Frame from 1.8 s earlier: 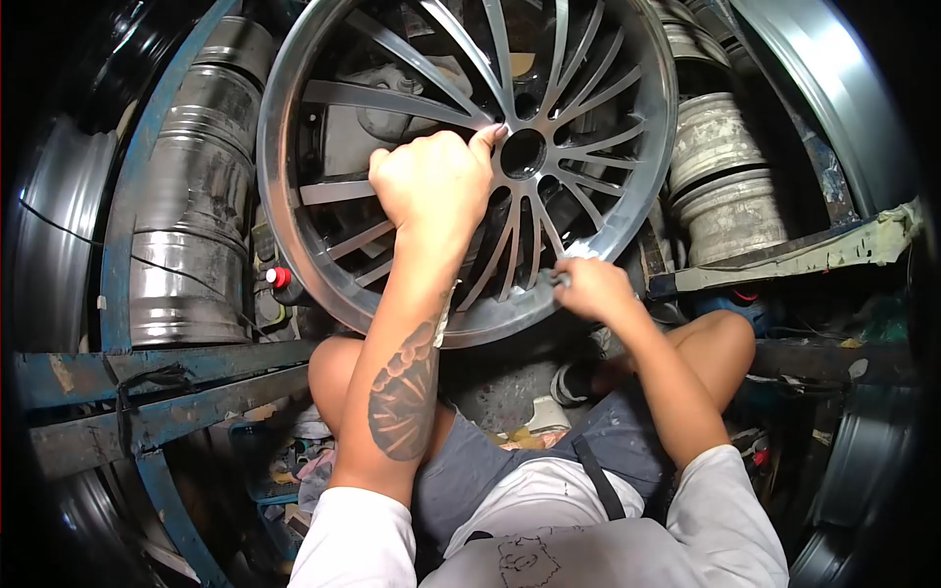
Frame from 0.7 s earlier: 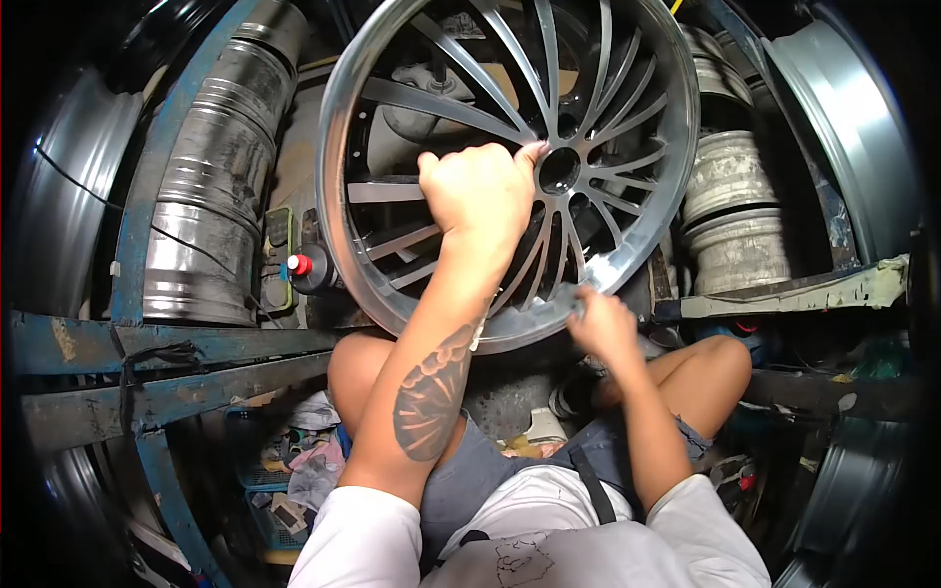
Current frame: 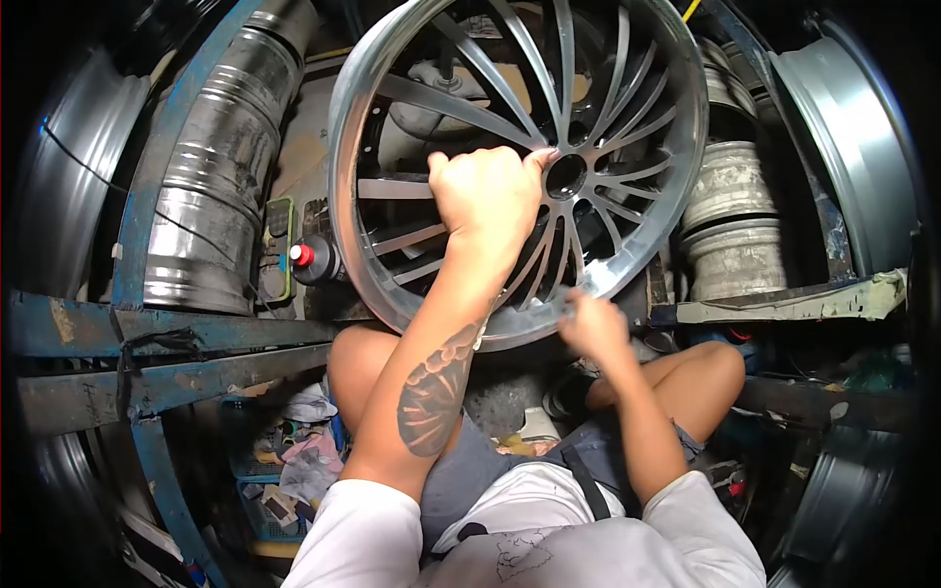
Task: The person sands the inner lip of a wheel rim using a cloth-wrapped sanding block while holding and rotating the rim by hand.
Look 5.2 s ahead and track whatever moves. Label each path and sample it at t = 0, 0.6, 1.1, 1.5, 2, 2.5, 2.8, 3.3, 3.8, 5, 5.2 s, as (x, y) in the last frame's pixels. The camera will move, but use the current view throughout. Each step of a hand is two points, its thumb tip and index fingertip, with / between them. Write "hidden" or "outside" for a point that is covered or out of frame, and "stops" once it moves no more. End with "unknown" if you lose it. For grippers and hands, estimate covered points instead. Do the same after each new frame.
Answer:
silver multi-spoke wheel rim: (529, 168) (529, 165) (531, 161) (537, 160) (545, 163) (553, 171) (555, 168) (557, 162) (521, 161) (525, 176) (526, 176)
gray cloth-wrapped sanding block: (568, 309) (573, 297) (586, 287) (576, 296) (577, 305) (586, 305) (591, 297) (597, 301) (631, 276) (573, 309) (569, 305)
left hand: (548, 152)/(500, 185) (551, 147)/(502, 180) (572, 152)/(535, 177) (579, 156)/(550, 181) (587, 157)/(549, 178) (584, 152)/(536, 173) (567, 150)/(523, 175) (552, 144)/(479, 163) (497, 142)/(427, 173) (504, 163)/(436, 199) (509, 163)/(449, 196)
right hand: (566, 320)/(571, 301) (573, 310)/(581, 294) (585, 295)/(592, 282) (577, 306)/(583, 297) (576, 312)/(581, 298) (582, 315)/(587, 297) (590, 308)/(591, 293) (598, 315)/(596, 296) (628, 292)/(611, 263) (582, 321)/(579, 305) (572, 320)/(576, 305)

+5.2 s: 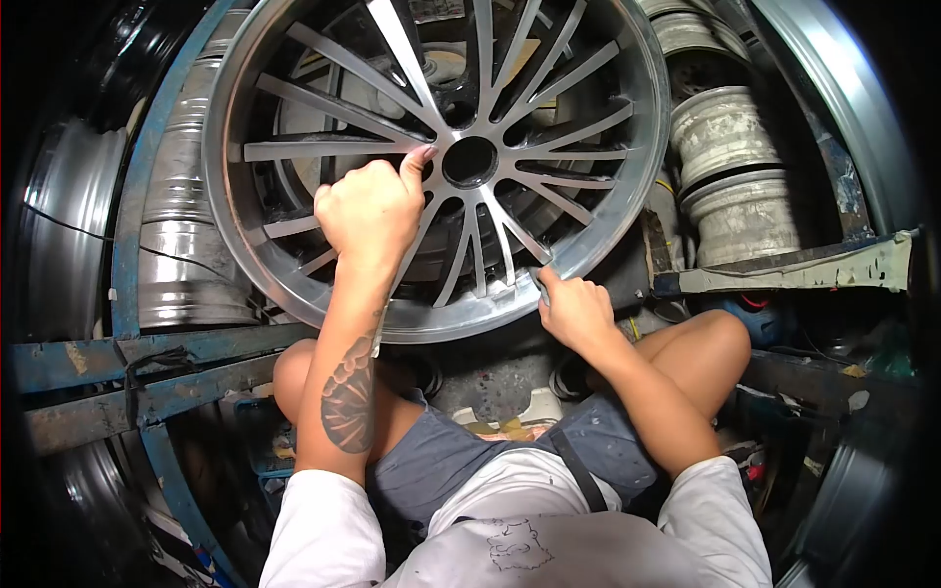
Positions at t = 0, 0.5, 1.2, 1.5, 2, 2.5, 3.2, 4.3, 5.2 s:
silver multi-spoke wheel rim: (453, 159) (457, 160) (455, 152) (456, 149) (455, 148) (447, 147) (441, 155) (435, 149) (449, 152)
gray cloth-wrapped sanding block: (541, 285) (549, 282) (539, 278) (547, 272) (550, 271) (542, 265) (552, 265) (542, 273) (561, 260)
left hand: (428, 150)/(379, 194) (441, 148)/(396, 188) (441, 140)/(395, 184) (438, 137)/(390, 181) (438, 138)/(395, 180) (441, 128)/(402, 173) (452, 127)/(412, 171) (460, 122)/(429, 160) (462, 127)/(417, 165)
right hand: (544, 301)/(548, 284) (548, 292)/(548, 274) (543, 292)/(541, 274) (551, 285)/(550, 277) (556, 283)/(551, 270) (544, 280)/(545, 262) (549, 277)/(554, 260) (533, 288)/(543, 268) (553, 276)/(562, 263)

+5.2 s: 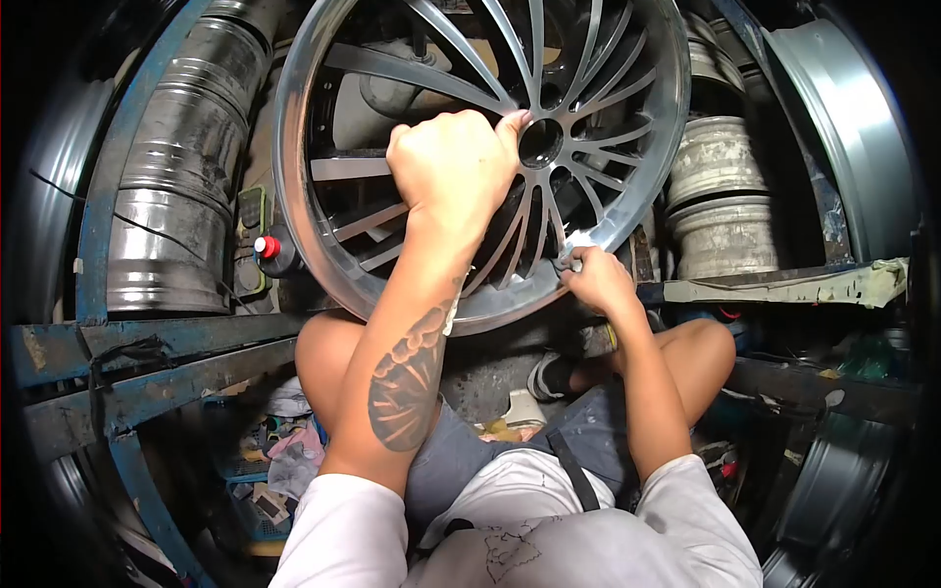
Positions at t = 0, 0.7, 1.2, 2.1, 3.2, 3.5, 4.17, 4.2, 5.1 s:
silver multi-spoke wheel rim: (500, 143) (499, 148) (508, 130) (508, 136) (478, 142) (476, 146) (481, 149) (480, 148) (511, 159)
gray cloth-wrapped sanding block: (570, 263) (549, 278) (568, 262) (549, 275) (702, 188) (677, 182) (659, 165) (658, 164) (701, 189)
left hand: (520, 119)/(462, 151) (499, 133)/(430, 163) (536, 103)/(471, 132) (541, 104)/(489, 133) (467, 124)/(390, 159) (460, 125)/(381, 168) (457, 111)/(395, 168) (456, 108)/(399, 167) (482, 113)/(434, 162)
right hand: (564, 278)/(569, 266) (556, 291)/(552, 284) (566, 273)/(570, 264) (551, 285)/(556, 269) (706, 170)/(697, 140) (676, 172)/(665, 137) (675, 144)/(652, 114) (676, 143)/(652, 114) (719, 175)/(698, 133)

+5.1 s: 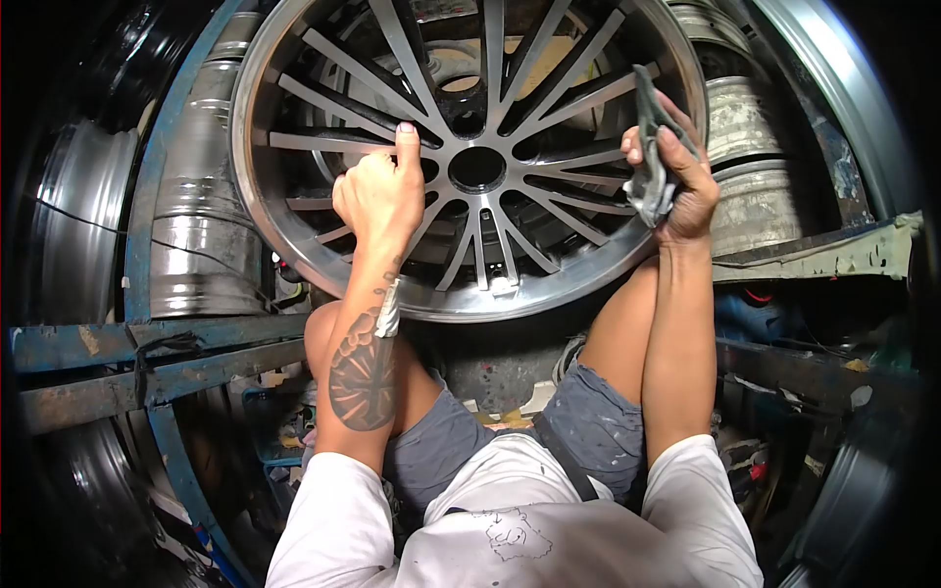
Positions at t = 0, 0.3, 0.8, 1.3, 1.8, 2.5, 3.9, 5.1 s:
gray cloth-wrapped sanding block: (650, 151) (640, 152) (619, 192) (592, 216) (559, 234) (535, 243) (502, 231) (546, 213)
left hand: (411, 124)/(394, 172) (419, 133)/(395, 187) (417, 143)/(390, 197) (415, 169)/(387, 196) (428, 174)/(395, 199) (505, 214)/(512, 186) (465, 175)/(484, 159) (519, 201)/(531, 182)
right hand: (663, 130)/(638, 90) (651, 135)/(624, 96) (621, 199)/(589, 168) (581, 216)/(561, 167) (559, 219)/(534, 186) (534, 214)/(524, 191) (523, 216)/(534, 213) (541, 206)/(544, 197)

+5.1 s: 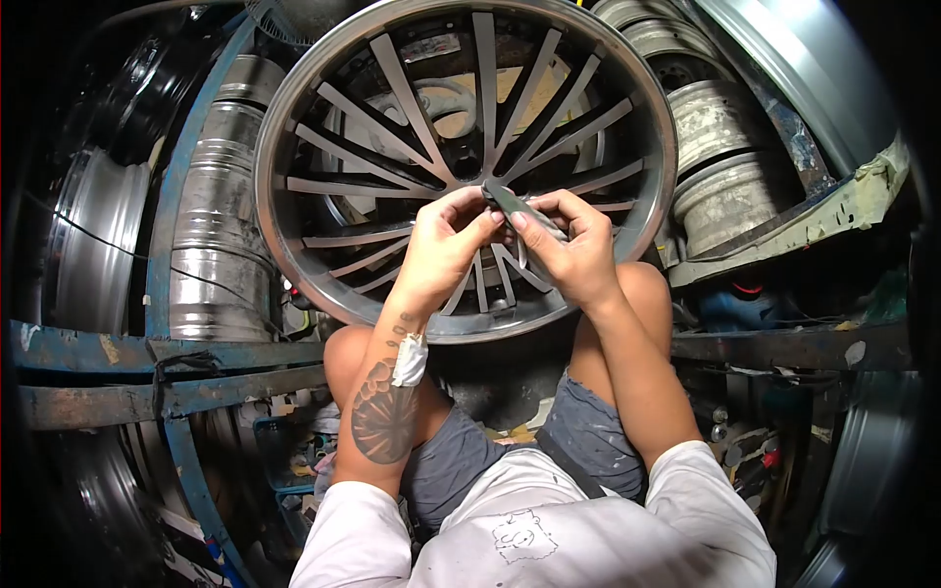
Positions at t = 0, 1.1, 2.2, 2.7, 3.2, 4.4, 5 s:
gray cloth-wrapped sanding block: (525, 223) (488, 216) (543, 266) (549, 251) (527, 263) (577, 284) (606, 320)
left hand: (501, 215)/(510, 199) (487, 206)/(488, 191) (542, 237)/(567, 239) (557, 257)/(558, 242) (541, 243)/(554, 242) (584, 284)/(584, 270) (606, 330)/(606, 312)
right hand: (520, 218)/(522, 211) (499, 244)/(488, 184) (584, 191)/(550, 180) (599, 206)/(583, 203) (592, 202)/(557, 183) (681, 375)/(684, 346) (653, 458)/(642, 454)

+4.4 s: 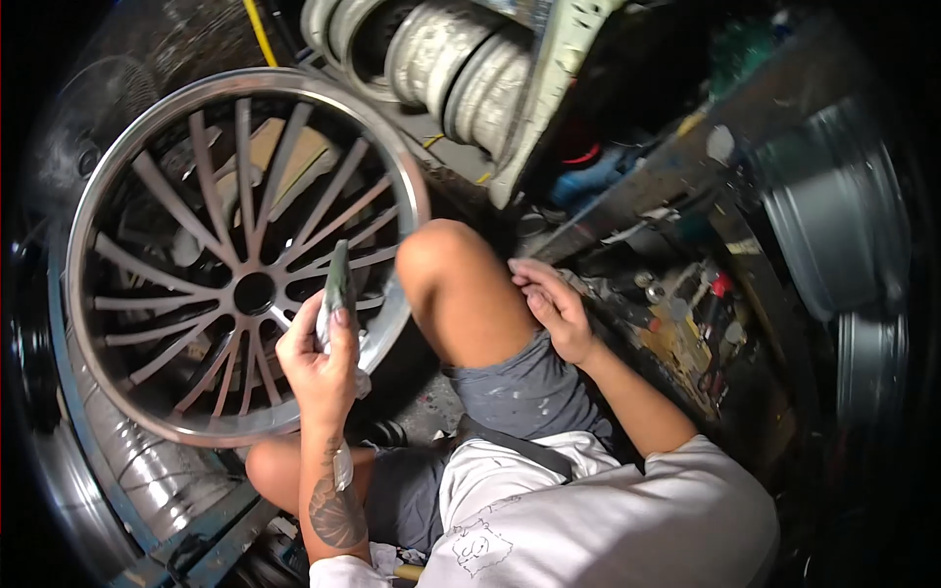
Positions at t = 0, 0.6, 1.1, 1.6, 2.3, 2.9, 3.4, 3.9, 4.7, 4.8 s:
gray cloth-wrapped sanding block: (338, 309) (404, 310) (460, 334) (463, 332) (490, 307) (586, 302) (592, 301) (580, 319) (600, 370) (599, 369)
small clear bottle with dark cap: hidden (635, 280) (604, 265) (616, 271) (596, 273) (640, 284) (644, 293) (650, 284) (615, 264) (611, 266)
left hand: (340, 306)/(339, 289) (407, 321)/(401, 302) (469, 332)/(466, 308) (474, 327)/(471, 308) (506, 318)/(495, 286) (587, 319)/(581, 287) (587, 321)/(586, 284) (592, 321)/(586, 296) (600, 385)/(616, 364) (599, 383)/(615, 362)
right hand: (531, 298)/(517, 268) (583, 376)/(572, 377) (594, 262)/(609, 257) (623, 269)/(634, 263) (577, 279)/(593, 271) (630, 306)/(643, 265) (652, 325)/(657, 279) (649, 310)/(660, 271) (599, 270)/(617, 262) (599, 270)/(619, 262)

